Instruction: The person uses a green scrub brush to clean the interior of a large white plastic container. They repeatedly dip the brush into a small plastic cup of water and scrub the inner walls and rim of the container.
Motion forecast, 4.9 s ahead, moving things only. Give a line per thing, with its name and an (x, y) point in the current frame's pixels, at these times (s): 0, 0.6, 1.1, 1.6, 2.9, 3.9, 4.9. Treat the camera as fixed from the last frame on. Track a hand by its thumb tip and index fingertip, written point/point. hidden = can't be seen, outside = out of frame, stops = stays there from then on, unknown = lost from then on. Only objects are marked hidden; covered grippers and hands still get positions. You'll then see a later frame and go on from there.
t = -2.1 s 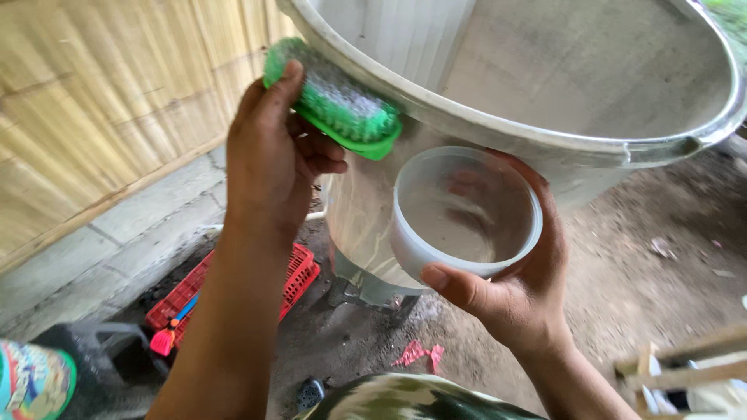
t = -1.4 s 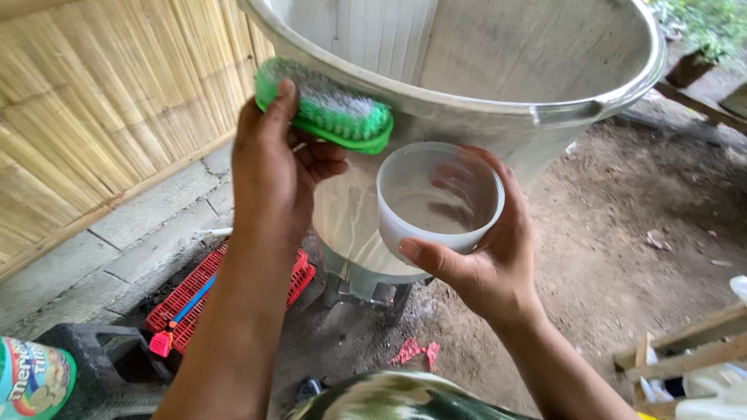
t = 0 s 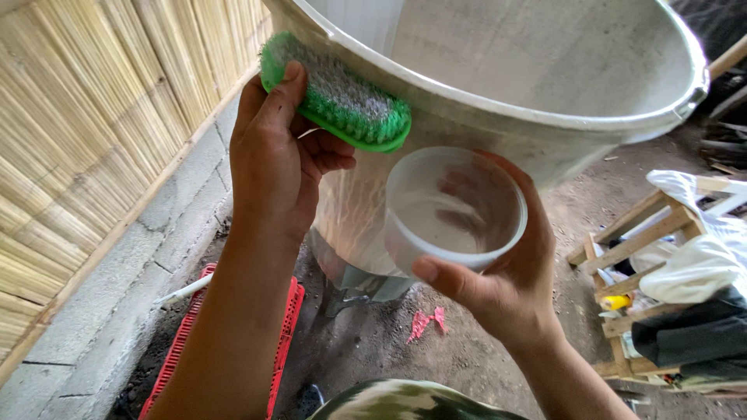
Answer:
green scrub brush: (336, 94) (360, 113) (365, 111) (309, 53) (285, 26) (296, 45) (292, 7)
small translucent plastic cup: (454, 211) (516, 227) (498, 228) (403, 186) (391, 168) (349, 155) (306, 129)
left hand: (286, 70)/(305, 67) (320, 93)/(319, 88) (322, 85)/(338, 86) (252, 15)/(297, 26) outside/(281, 3) outside outside
right hand: (422, 266)/(476, 155) (495, 283)/(527, 162) (483, 291)/(505, 162) (374, 242)/(425, 128) (351, 219)/(418, 112) (307, 199)/(365, 101) (258, 167)/(352, 73)

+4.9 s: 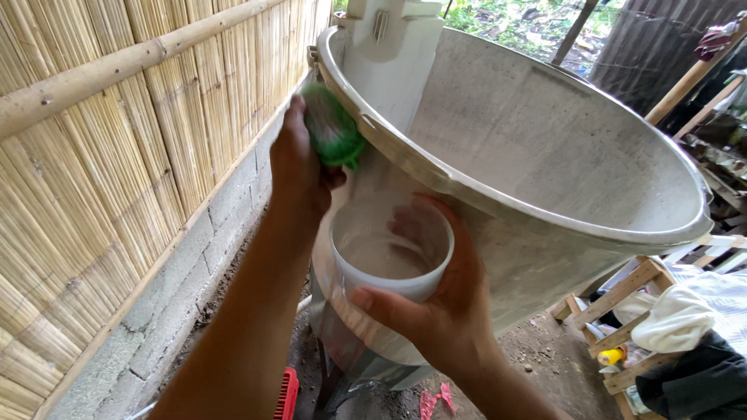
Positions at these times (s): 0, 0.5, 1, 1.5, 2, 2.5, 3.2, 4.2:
green scrub brush: (331, 126) (325, 90) (318, 66) (321, 67) (323, 76) (314, 60) (321, 89) (326, 106)
small translucent plastic cup: (391, 250) (380, 231) (367, 205) (356, 184) (367, 188) (372, 206) (375, 211) (404, 240)
left hand: (293, 99)/(322, 112) (302, 58)/(325, 71) (310, 36)/(333, 55) (309, 30)/(333, 53) (305, 36)/(339, 63) (304, 24)/(325, 49) (299, 52)/(315, 70) (298, 71)/(316, 88)
right hand: (361, 293)/(418, 195) (345, 271)/(402, 183) (328, 248)/(386, 169) (321, 222)/(385, 146) (332, 220)/(395, 146) (336, 245)/(407, 160) (340, 245)/(399, 168) (373, 283)/(428, 187)

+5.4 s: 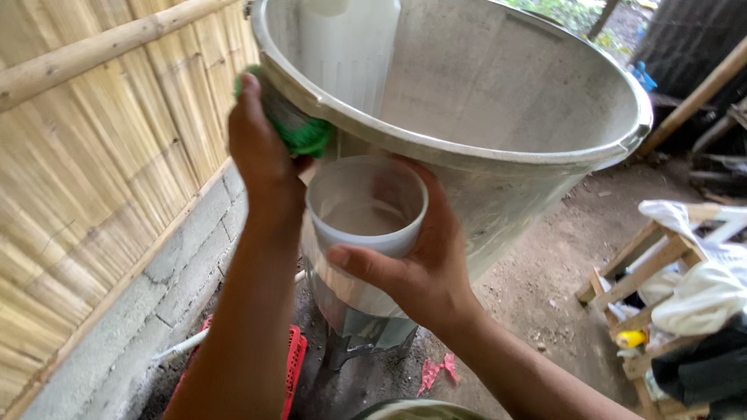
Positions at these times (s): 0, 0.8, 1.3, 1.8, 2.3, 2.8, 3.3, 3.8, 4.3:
green scrub brush: (287, 114) (290, 128) (274, 134) (269, 119) (276, 130) (354, 171) (360, 179) (360, 175) (360, 280)
small translucent plastic cup: (366, 210) (365, 215) (423, 240) (391, 238) (410, 242) (469, 263) (475, 269) (403, 264) (396, 274)
left hand: (246, 85)/(276, 89) (245, 86)/(281, 88) (237, 116)/(259, 105) (238, 87)/(264, 81) (243, 105)/(262, 97) (331, 148)/(310, 142) (350, 154)/(330, 152) (404, 196)/(370, 145) (394, 280)/(385, 260)
right hand: (334, 255)/(382, 155) (336, 267)/(389, 161) (407, 294)/(443, 181) (364, 287)/(418, 174) (387, 294)/(429, 190) (452, 315)/(478, 205) (466, 325)/(474, 209) (391, 320)/(421, 206) (365, 330)/(401, 219)

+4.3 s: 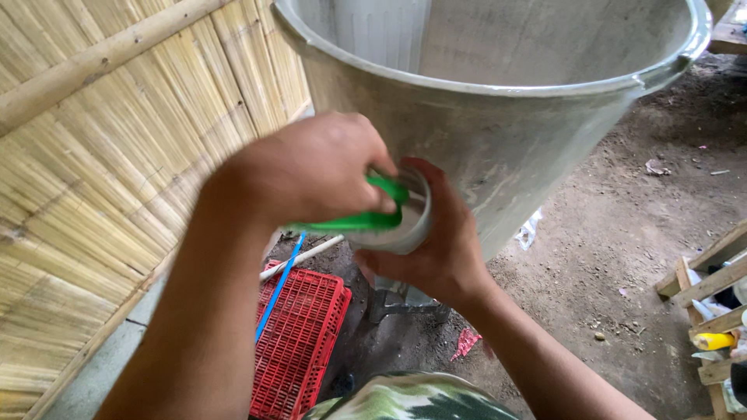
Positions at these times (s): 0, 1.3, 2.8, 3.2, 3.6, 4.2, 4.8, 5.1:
green scrub brush: (356, 210) (289, 125) outside outside (306, 2) (274, 23) (285, 59) (272, 100)
small translucent plastic cup: (397, 212) (370, 164) (348, 152) (329, 138) (341, 144) (375, 170) (397, 178) (381, 178)
left hand: (385, 211)/(384, 196) (262, 121)/(291, 111) outside outside outside (235, 0)/(280, 14) (231, 35)/(286, 60) (236, 61)/(254, 84)
right hand: (362, 260)/(407, 161) (339, 204)/(394, 123) (311, 183)/(387, 112) (296, 174)/(374, 94) (309, 183)/(380, 97) (347, 212)/(406, 122) (380, 226)/(422, 126) (361, 230)/(405, 127)

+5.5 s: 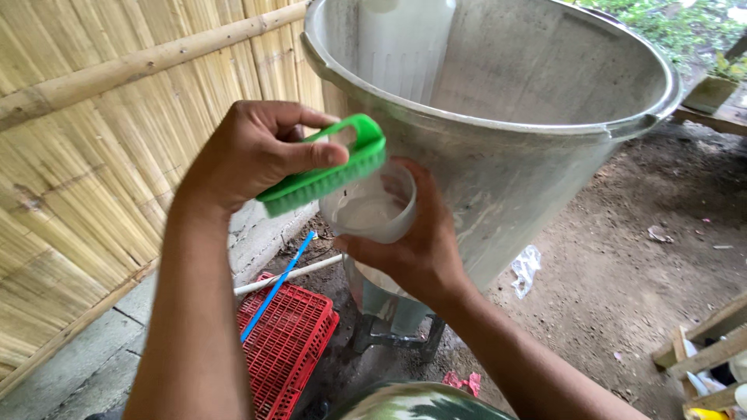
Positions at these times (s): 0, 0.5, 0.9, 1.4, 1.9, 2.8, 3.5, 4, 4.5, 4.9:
green scrub brush: (323, 170) (347, 236) (346, 236) (305, 144) (307, 133) (293, 82) (292, 115) (299, 118) (289, 117) (315, 140)
small translucent plastic cup: (371, 204) (376, 225) (373, 226) (369, 190) (351, 180) (349, 191) (415, 224) (409, 231) (408, 223) (459, 222)
left hand: (341, 160)/(341, 138) (364, 242)/(365, 218) (372, 241)/(373, 214) (281, 108)/(305, 120) (289, 122)/(312, 114) (290, 89)/(303, 83) (294, 112)/(303, 111) (276, 106)/(299, 110) (253, 86)/(293, 91) (290, 109)/(309, 112)
right hand: (342, 243)/(389, 162) (345, 272)/(386, 175) (347, 269)/(379, 175) (335, 231)/(395, 155) (322, 217)/(389, 142) (319, 235)/(389, 152) (392, 273)/(449, 183) (384, 277)/(445, 188) (389, 272)/(434, 184) (459, 267)/(463, 178)

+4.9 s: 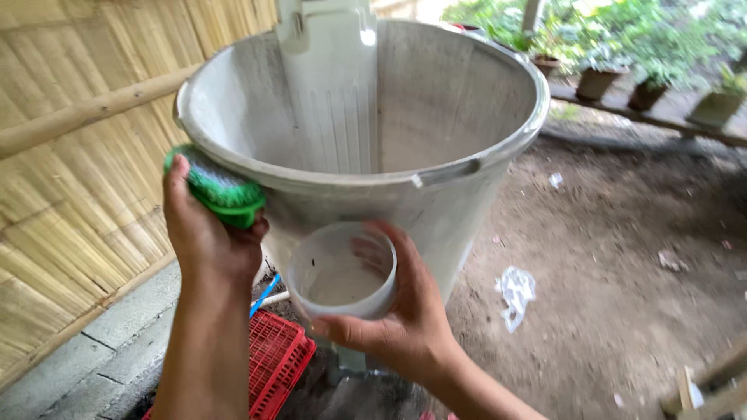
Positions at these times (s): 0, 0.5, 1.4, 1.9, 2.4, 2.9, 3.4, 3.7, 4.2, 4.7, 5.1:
green scrub brush: (217, 186) (224, 206) (213, 185) (224, 189) (223, 170) (231, 164) (246, 166) (246, 172) (235, 165) (229, 133) (226, 134)
small translucent plastic cup: (342, 274) (356, 283) (313, 278) (295, 256) (273, 246) (244, 233) (257, 236) (269, 247) (267, 250) (253, 250) (251, 249)
left hand: (178, 159)/(214, 158) (181, 177)/(209, 177) (173, 156)/(208, 153) (180, 169)/(216, 150) (183, 142)/(219, 126) (201, 135)/(241, 124) (207, 140)/(255, 131) (206, 148)/(254, 137) (191, 137)/(235, 134) (199, 101)/(239, 117) (195, 103)/(239, 116)
right hand: (322, 328)/(363, 224) (347, 339)/(366, 231) (291, 334)/(338, 227) (267, 306)/(321, 206) (246, 295)/(305, 200) (209, 277)/(282, 193) (223, 281)/(292, 189) (245, 295)/(299, 191) (249, 298)/(296, 196) (222, 298)/(295, 199) (216, 298)/(295, 199)

